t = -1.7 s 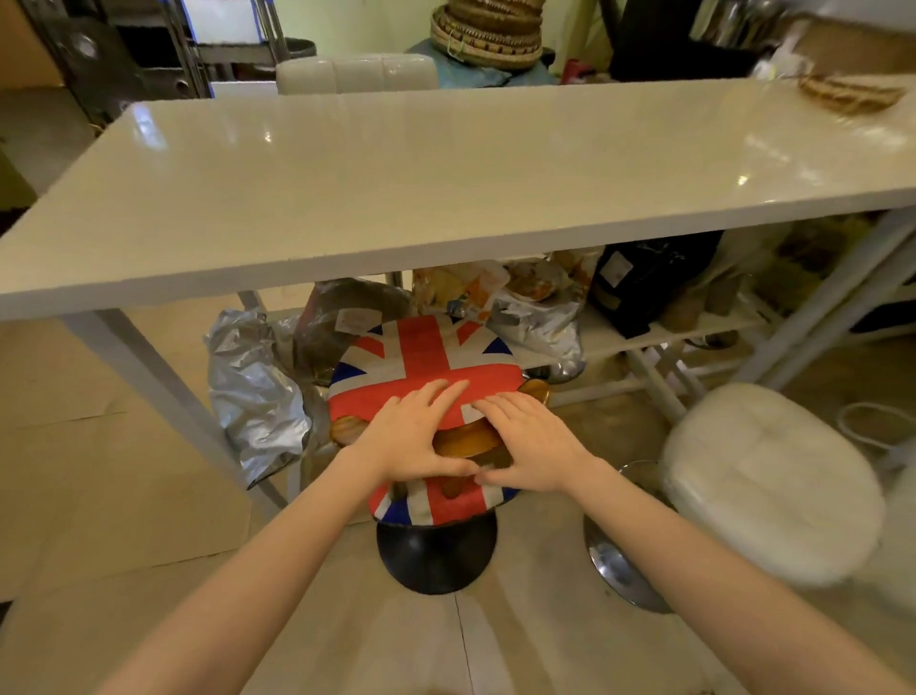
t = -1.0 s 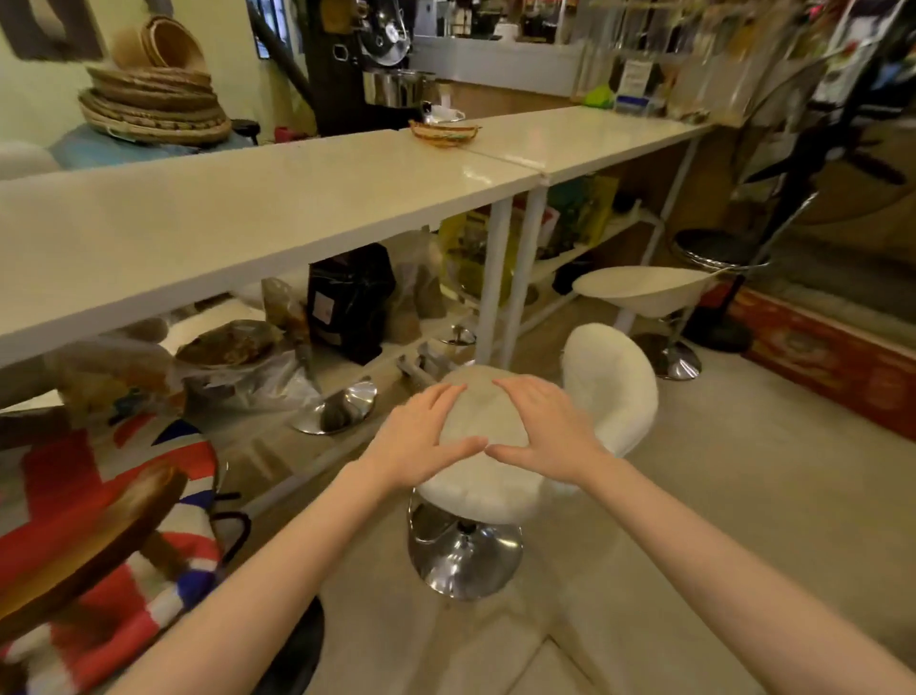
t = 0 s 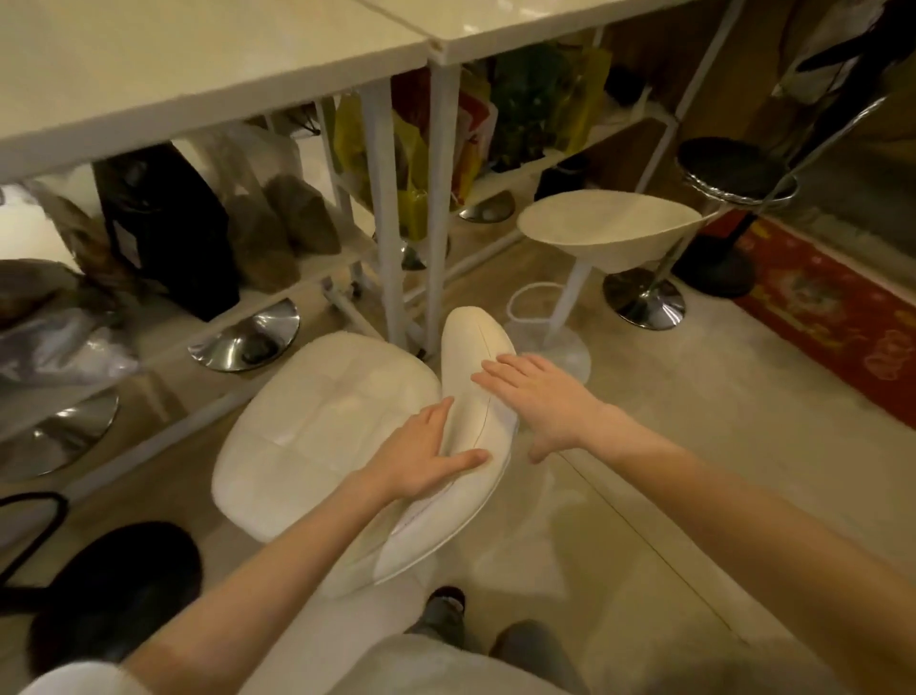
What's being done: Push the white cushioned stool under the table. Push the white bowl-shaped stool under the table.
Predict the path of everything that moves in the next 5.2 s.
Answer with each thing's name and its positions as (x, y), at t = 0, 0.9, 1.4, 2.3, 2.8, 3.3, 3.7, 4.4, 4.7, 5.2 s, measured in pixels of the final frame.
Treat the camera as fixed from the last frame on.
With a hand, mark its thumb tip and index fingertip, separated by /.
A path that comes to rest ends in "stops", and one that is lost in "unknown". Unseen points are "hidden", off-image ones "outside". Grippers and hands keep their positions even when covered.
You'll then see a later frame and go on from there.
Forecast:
white cushioned stool: (351, 444) (349, 438) (333, 432) (269, 392) (269, 392) (261, 392) stops
left hand: (491, 451)/(454, 393) (494, 522)/(446, 467) (469, 487)/(426, 442) (339, 440)/(305, 392) (329, 450)/(298, 395) (255, 494)/(237, 432) (271, 489)/(253, 426) (405, 340)/(357, 291) (546, 268)/(520, 215) (712, 241)/(693, 196)
right hand: (524, 459)/(474, 366) (513, 405)/(475, 400) (502, 393)/(465, 382) (375, 362)/(337, 347) (381, 365)/(341, 354) (344, 433)/(302, 404) (365, 413)/(321, 390) (404, 349)/(385, 263) (552, 278)/(553, 204) (728, 248)/(745, 189)

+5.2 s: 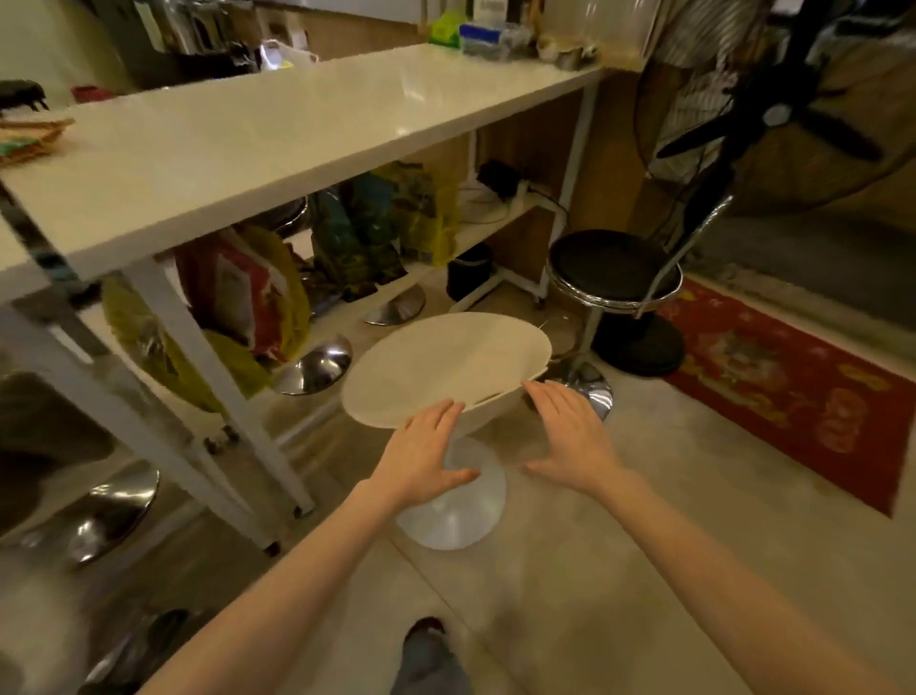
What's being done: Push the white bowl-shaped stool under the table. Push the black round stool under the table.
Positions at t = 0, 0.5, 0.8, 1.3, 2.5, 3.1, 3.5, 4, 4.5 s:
white bowl-shaped stool: (447, 368) (447, 368) (452, 366) (457, 368) (410, 316) (404, 302) (410, 290) (421, 277) (626, 171)
left hand: (482, 466)/(461, 394) (546, 392)/(520, 353) (545, 378)/(515, 375) (519, 410)/(520, 405) (443, 361)/(447, 370) (445, 351)/(449, 357) (454, 332)/(455, 348) (466, 333)/(455, 338) (526, 265)/(493, 249)
right hand: (514, 466)/(526, 378) (559, 386)/(556, 332) (548, 373)/(531, 340) (531, 385)/(518, 385) (468, 347)/(460, 351) (463, 336)/(454, 338) (466, 332)/(456, 335) (470, 325)/(451, 312) (529, 258)/(520, 246)

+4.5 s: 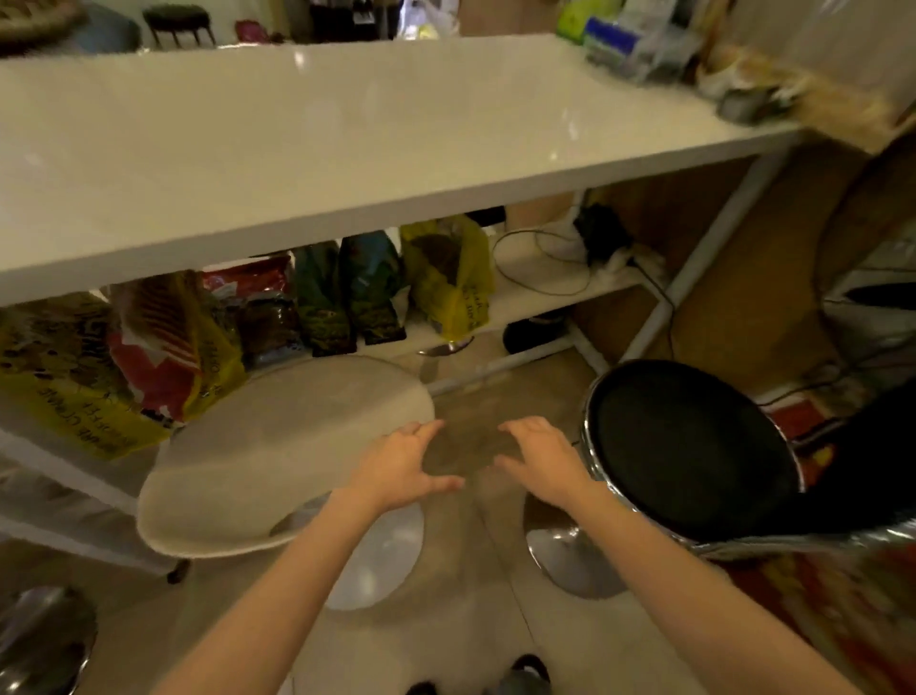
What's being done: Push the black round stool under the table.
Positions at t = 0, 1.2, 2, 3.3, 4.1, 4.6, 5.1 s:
black round stool with chrome backrest: (691, 451) (683, 450) (675, 445) (610, 386) (573, 347) stops
left hand: (468, 478)/(445, 413) outside outside (760, 393)/(763, 382) (672, 310)/(668, 303) (660, 310)/(654, 294) (654, 318)/(652, 303)
right hand: (495, 450)/(499, 416) outside outside (795, 360)/(778, 346) (712, 303)/(699, 291) (707, 304)/(698, 291) (700, 304)/(687, 285)

